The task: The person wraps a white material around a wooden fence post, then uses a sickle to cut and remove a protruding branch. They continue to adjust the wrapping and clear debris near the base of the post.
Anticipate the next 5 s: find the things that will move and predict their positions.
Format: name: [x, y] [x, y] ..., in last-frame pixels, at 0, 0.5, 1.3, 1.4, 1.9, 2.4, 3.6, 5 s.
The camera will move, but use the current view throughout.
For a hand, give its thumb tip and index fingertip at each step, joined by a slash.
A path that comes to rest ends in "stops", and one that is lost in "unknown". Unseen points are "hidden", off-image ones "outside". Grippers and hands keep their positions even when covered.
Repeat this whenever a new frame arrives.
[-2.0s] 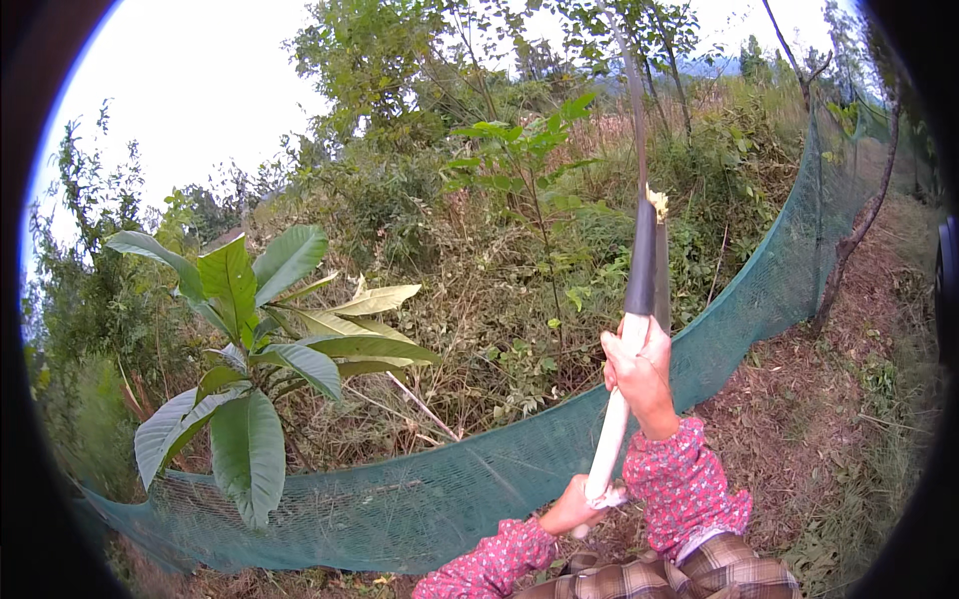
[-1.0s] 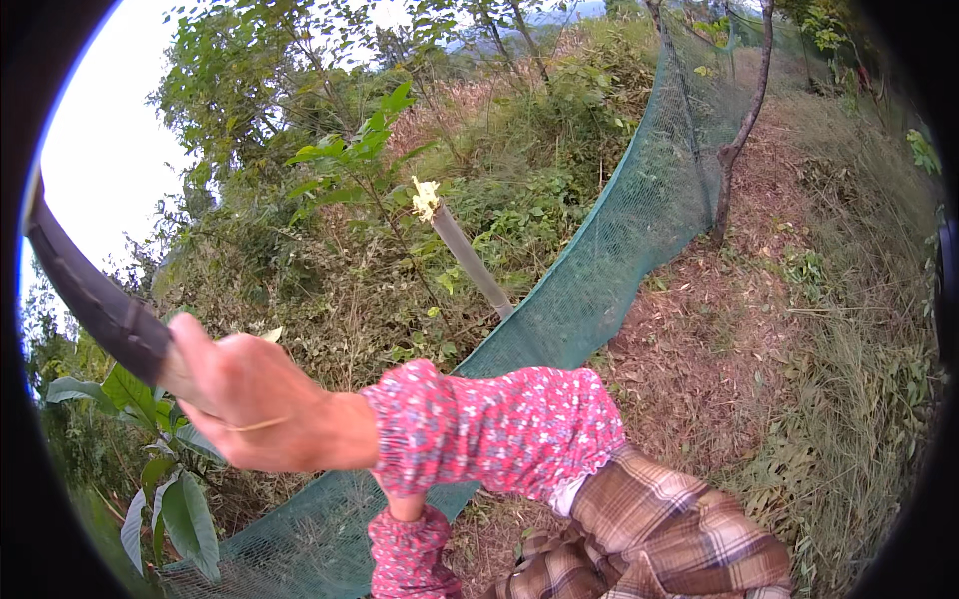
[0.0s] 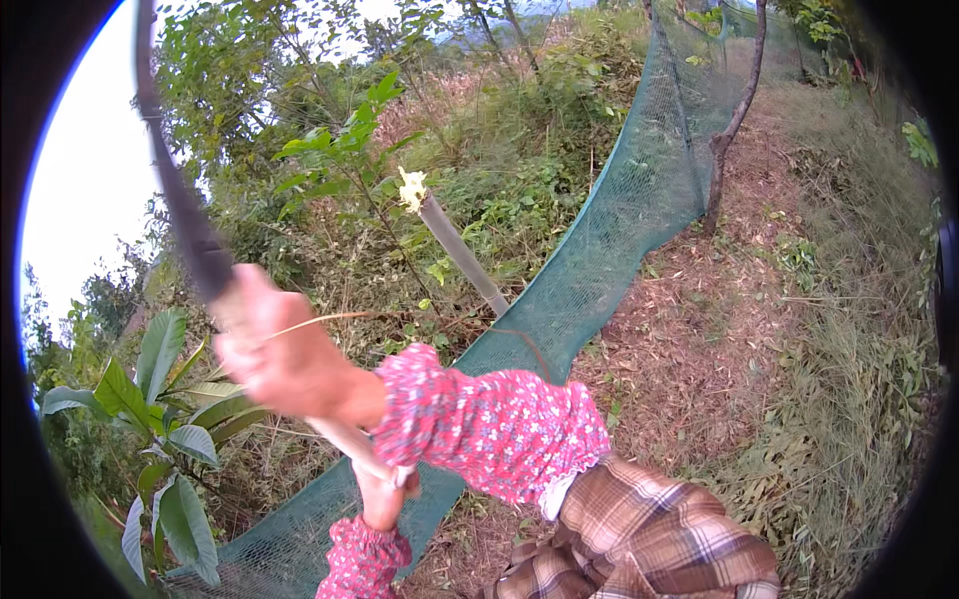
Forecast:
long-handled sickle: [199, 252] [427, 273] [411, 272] [427, 275] [56, 294] [424, 285] [405, 254] [411, 276]
left hand: [412, 463]/[403, 463] [495, 473]/[485, 479] [458, 510]/[448, 520] [478, 486]/[468, 496] [440, 400]/[457, 399] [484, 492]/[475, 503] [507, 435]/[502, 439] [474, 495]/[463, 506]
right hand: [263, 344]/[264, 313] [410, 342]/[418, 335] [389, 351]/[402, 342] [403, 354]/[414, 344] [188, 355]/[168, 298] [401, 358]/[414, 349] [403, 330]/[413, 319] [399, 353]/[409, 348]

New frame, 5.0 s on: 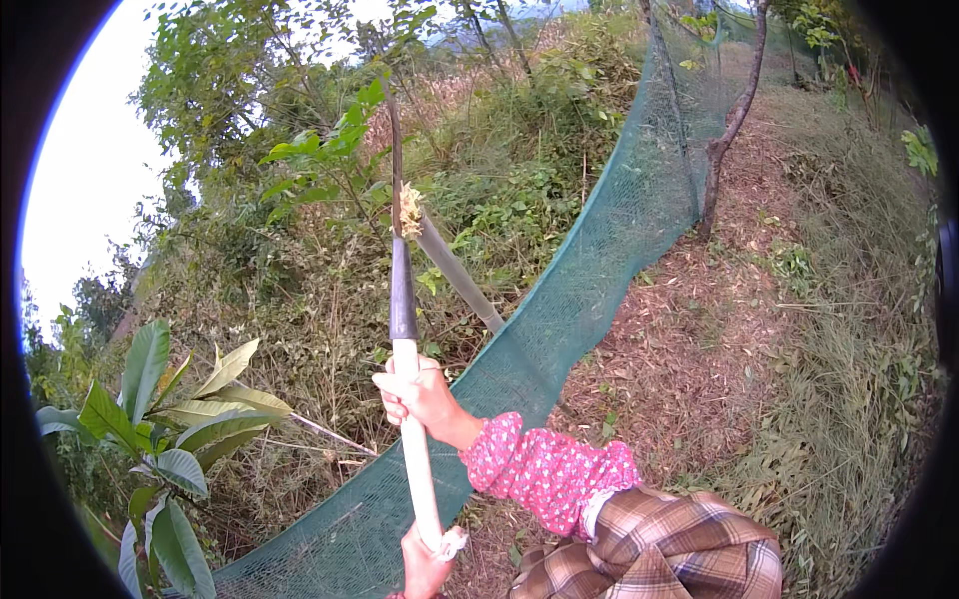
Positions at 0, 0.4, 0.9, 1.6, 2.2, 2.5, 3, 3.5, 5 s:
long-handled sickle: [402, 295] [216, 284] [405, 305] [432, 297] [383, 314] [411, 382] [480, 280] [496, 222] [721, 434]
left hand: [471, 521]/[461, 532] [449, 458]/[443, 461] [488, 532]/[479, 540] [505, 478]/[493, 477] [423, 535]/[410, 510] [552, 501]/[523, 487] [497, 518]/[500, 504] [498, 536]/[501, 528] [449, 249]/[447, 253]
right hand: [390, 379]/[400, 373] [284, 398]/[280, 386] [399, 386]/[408, 375] [428, 365]/[437, 360] [369, 387]/[376, 378] [424, 427]/[436, 426] [497, 350]/[496, 302] [491, 250]/[494, 209] [720, 491]/[725, 494]

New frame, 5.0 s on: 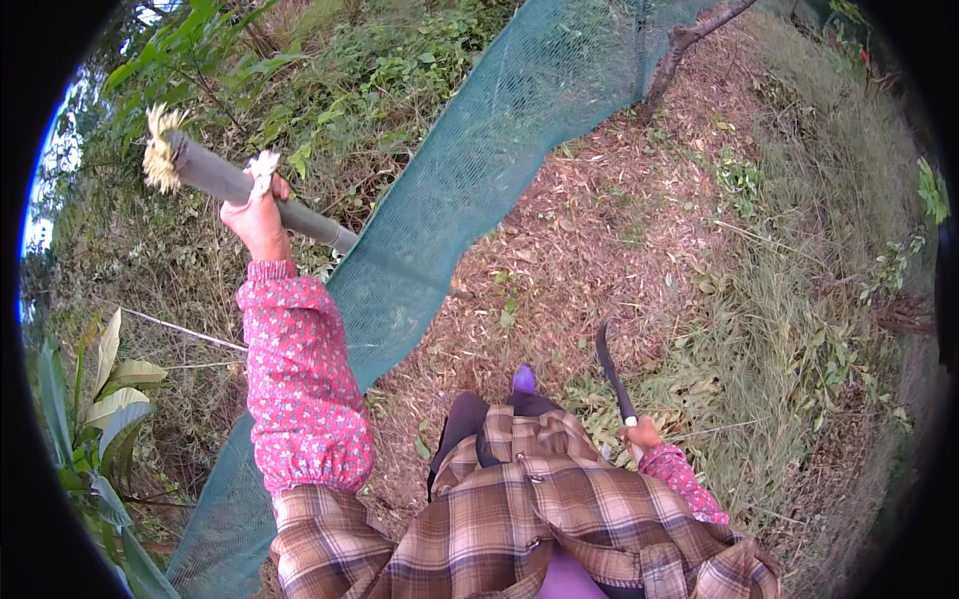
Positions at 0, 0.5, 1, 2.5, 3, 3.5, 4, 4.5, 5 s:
long-handled sickle: [622, 398] [573, 330] stops
green mesh netting: [394, 285] [386, 280] [377, 295] [350, 225] [390, 264] stops
left hand: [257, 169]/[256, 174] [326, 311]/[314, 293] [286, 282]/[280, 267] [144, 247]/[120, 229] [367, 362]/[366, 352] [438, 393]/[439, 387] [460, 370]/[464, 363] [455, 349]/[456, 344] [450, 319]/[449, 314]
right hand: [619, 431]/[624, 434] [638, 390]/[641, 382] [319, 261]/[303, 245] [220, 101]/[212, 90] [484, 262]/[486, 260] [542, 375]/[541, 375] [555, 389]/[554, 389] [470, 346]/[469, 341] [457, 329]/[455, 326]

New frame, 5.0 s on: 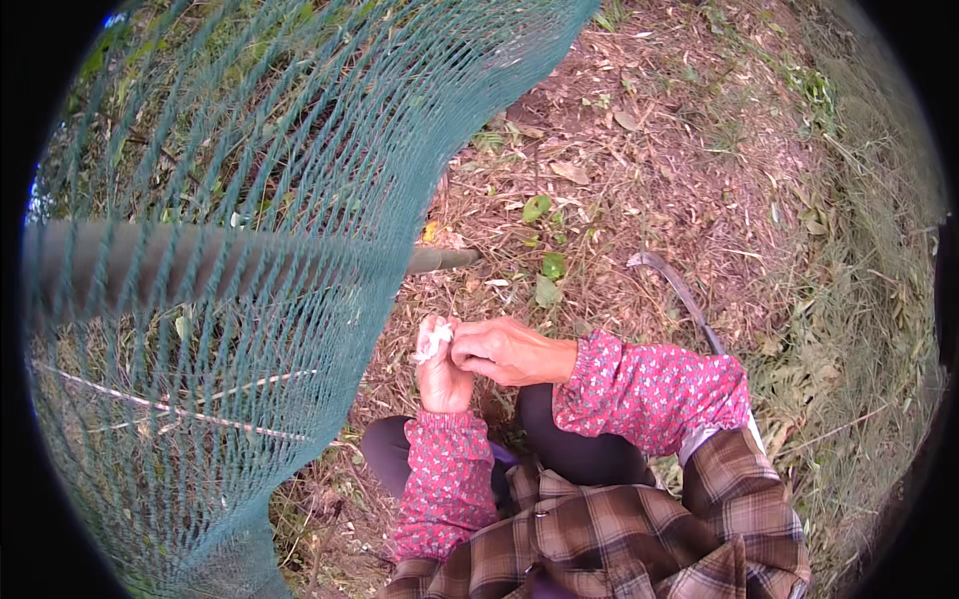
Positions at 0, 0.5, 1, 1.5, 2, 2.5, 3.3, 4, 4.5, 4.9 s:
green mesh netting: [277, 255] [277, 255] [277, 255] [277, 255] [277, 255] [324, 236] [352, 264] [346, 283] [341, 272] [342, 257]
left hand: [445, 334]/[438, 319] [431, 348]/[422, 339] [519, 472]/[477, 436] [520, 507]/[476, 482] [433, 417]/[417, 356] [397, 308]/[377, 285] [470, 298]/[469, 297] [483, 311]/[466, 282] [484, 311]/[466, 280] [483, 319]/[468, 287]
right hand: [467, 360]/[460, 353] [444, 344]/[434, 332] [535, 440]/[531, 434] [540, 481]/[532, 468] [568, 477]/[542, 468] [590, 542]/[559, 557] [496, 288]/[485, 278] [484, 295]/[473, 279] [481, 294]/[473, 280] [469, 293]/[464, 283]

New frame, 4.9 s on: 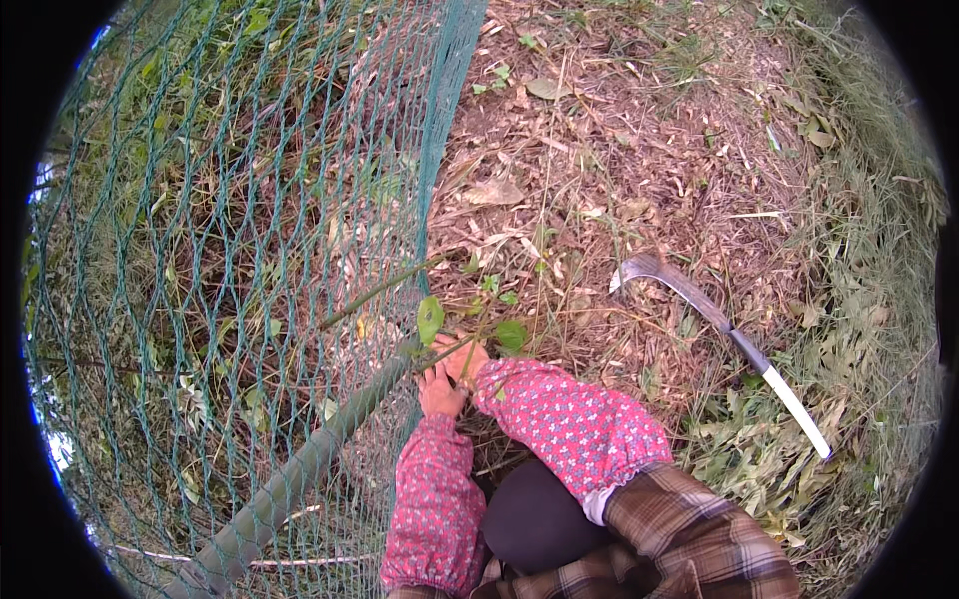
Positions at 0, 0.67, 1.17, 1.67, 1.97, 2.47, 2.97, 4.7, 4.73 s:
long-handled sickle: [748, 349] [748, 349] [748, 349] [731, 332] [722, 342] [671, 284] [502, 124] [643, 415] [641, 415]
green mesh netting: [300, 374] [310, 352] [324, 375] [316, 367] [298, 327] [299, 350] [313, 377] [302, 301] [301, 302]
left hand: [467, 387]/[439, 358] [479, 387]/[441, 351] [481, 384]/[442, 350] [480, 380]/[440, 346] [471, 380]/[434, 346] [469, 382]/[437, 349] [476, 385]/[438, 350] [469, 373]/[429, 333] [469, 373]/[429, 333]
right hand: [441, 366]/[434, 354] [446, 361]/[433, 348] [463, 370]/[440, 351] [718, 345]/[723, 329] [735, 377]/[743, 362] [708, 361]/[701, 330] [537, 190]/[541, 166] [649, 496]/[667, 462] [647, 493]/[664, 460]

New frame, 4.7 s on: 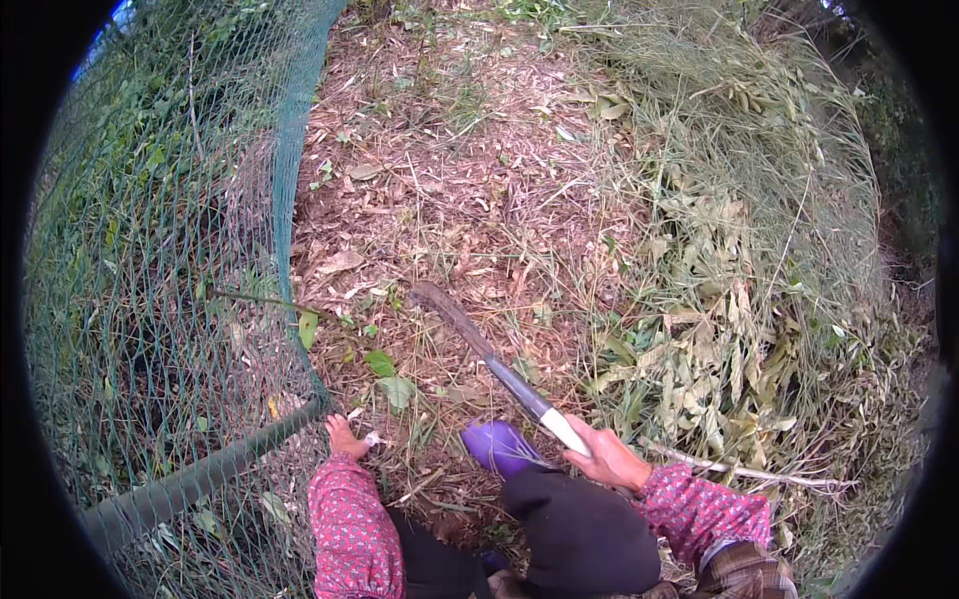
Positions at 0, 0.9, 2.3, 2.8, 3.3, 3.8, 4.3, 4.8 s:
long-handled sickle: [515, 386] [548, 323] [437, 315] [575, 349] [571, 374] [520, 424] [527, 386] [743, 346]
green mesh netting: [217, 404] [213, 433] [226, 448] [225, 446] [228, 436] [236, 428] [244, 421] [237, 399]
thin leafy green stem: [277, 304] [277, 304] [277, 304] [201, 304] hidden hidden hidden hidden
right hand: [567, 456]/[565, 419] [570, 394]/[574, 343] [489, 383]/[485, 366] [602, 417]/[598, 400] [611, 431]/[606, 417] [581, 456]/[574, 444] [597, 414]/[595, 407] [781, 376]/[780, 367]

